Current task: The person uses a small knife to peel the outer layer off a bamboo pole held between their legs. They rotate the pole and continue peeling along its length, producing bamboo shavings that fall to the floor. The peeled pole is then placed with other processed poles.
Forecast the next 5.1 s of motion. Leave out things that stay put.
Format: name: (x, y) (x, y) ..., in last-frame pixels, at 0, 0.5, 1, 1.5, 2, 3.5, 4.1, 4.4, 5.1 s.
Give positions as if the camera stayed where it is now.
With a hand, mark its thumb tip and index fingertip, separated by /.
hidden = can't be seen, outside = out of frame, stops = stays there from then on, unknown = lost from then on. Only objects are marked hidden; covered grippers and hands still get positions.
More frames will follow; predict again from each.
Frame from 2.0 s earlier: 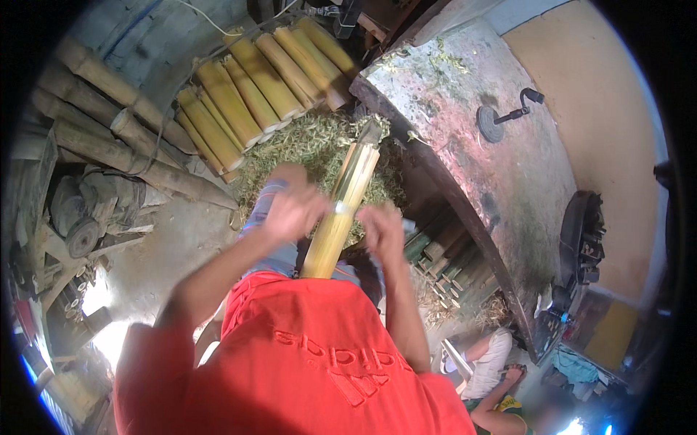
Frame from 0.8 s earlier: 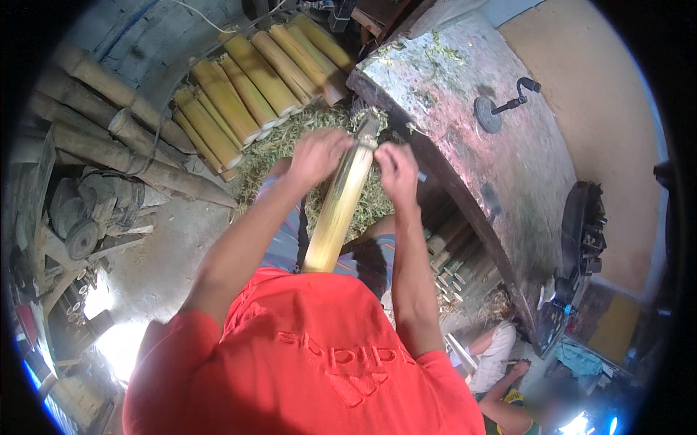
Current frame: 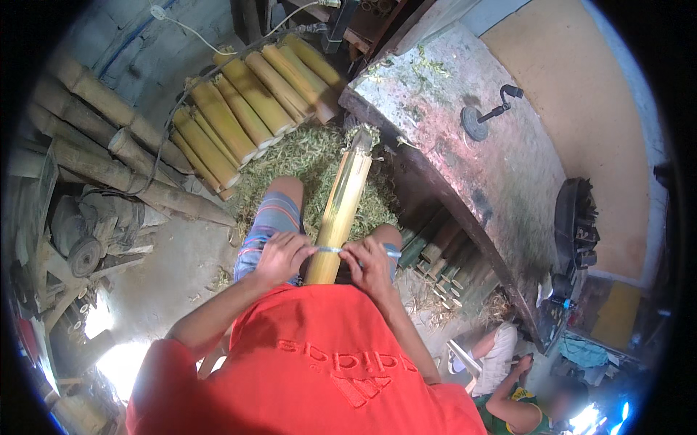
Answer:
small metal knife: (348, 251) (378, 184) (352, 219) (375, 163) (375, 166) (370, 161) (357, 205) (371, 162) (375, 175)
left hand: (317, 233)/(313, 230) (334, 234)/(325, 212) (318, 236)/(314, 220) (332, 161)/(330, 159) (330, 164)/(328, 164) (328, 163)/(326, 161) (327, 192)/(323, 192) (331, 166)/(329, 166) (329, 201)/(314, 165)
right hand: (351, 240)/(352, 233) (388, 199)/(390, 195) (350, 226)/(355, 220) (369, 168)/(369, 162) (366, 172)/(366, 168) (366, 171)/(367, 171) (354, 202)/(357, 198) (364, 174)/(364, 171) (383, 184)/(387, 181)

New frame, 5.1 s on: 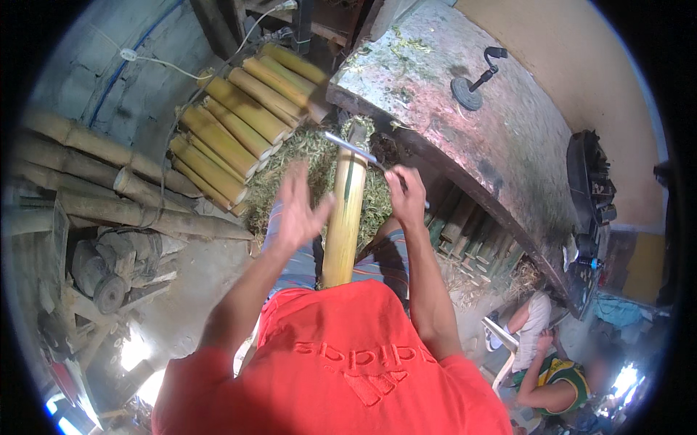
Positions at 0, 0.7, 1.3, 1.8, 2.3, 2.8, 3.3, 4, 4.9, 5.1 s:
small metal knife: (377, 164) (359, 243) (366, 214) (364, 211) (361, 229) (360, 173) (352, 208) (371, 163) (370, 174) (363, 234)
left hand: (335, 198)/(314, 166) (322, 249)/(318, 241) (330, 217)/(329, 214) (328, 205)/(326, 204) (323, 233)/(321, 232) (330, 188)/(316, 164) (338, 245)/(325, 225) (336, 172)/(332, 167) (333, 195)/(330, 191) (334, 222)/(330, 218)
right hand: (386, 172)/(390, 168) (356, 245)/(361, 239) (366, 211)/(368, 208) (363, 205)/(367, 202) (360, 230)/(362, 225) (374, 180)/(377, 175) (363, 214)/(363, 205) (374, 176)/(374, 172) (371, 193)/(370, 192) (366, 218)/(366, 214)

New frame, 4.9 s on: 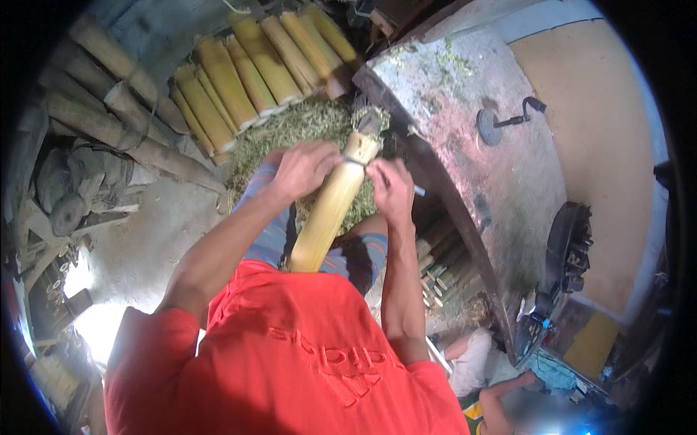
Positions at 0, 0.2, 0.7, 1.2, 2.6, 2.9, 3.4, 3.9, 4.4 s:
bamboo pole section: (332, 204) (332, 204) (332, 204) (332, 204) (332, 204) (332, 204) (327, 203) (317, 193) (260, 163)
small metal knife: (370, 169) (343, 225) (361, 184) (361, 182) (373, 151) (379, 144) (429, 129) (445, 128) (448, 113)
left hand: (326, 176)/(324, 171) (318, 203)/(315, 198) (330, 170)/(329, 166) (320, 174)/(324, 172) (342, 145)/(338, 138) (344, 136)/(346, 125) (344, 189)/(321, 156) (273, 132)/(315, 132) (157, 77)/(257, 61)
right hand: (364, 187)/(364, 186) (350, 211)/(352, 206) (367, 180)/(368, 178) (360, 189)/(360, 187) (364, 162)/(366, 157) (368, 160)/(371, 155) (422, 158)/(438, 145) (438, 140)/(445, 125) (435, 119)/(441, 111)

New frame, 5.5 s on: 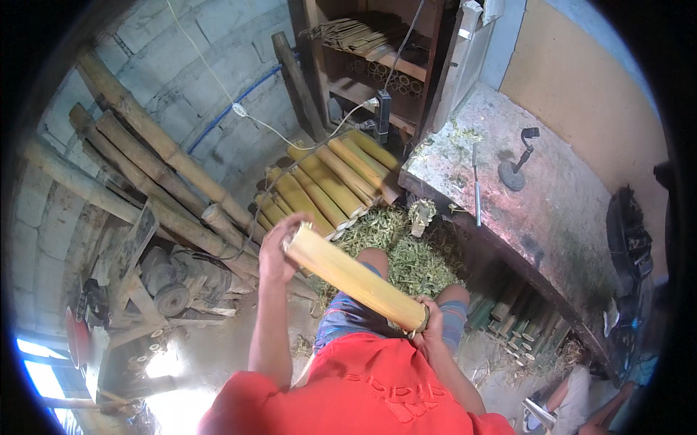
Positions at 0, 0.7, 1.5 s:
bamboo pole section: (355, 278) (323, 243) (308, 198)
left hand: (280, 219)/(302, 213) (323, 276)/(312, 255) (332, 220)/(307, 208)
right hand: (425, 298)/(417, 301) (462, 289)/(456, 290) (494, 301)/(492, 298)

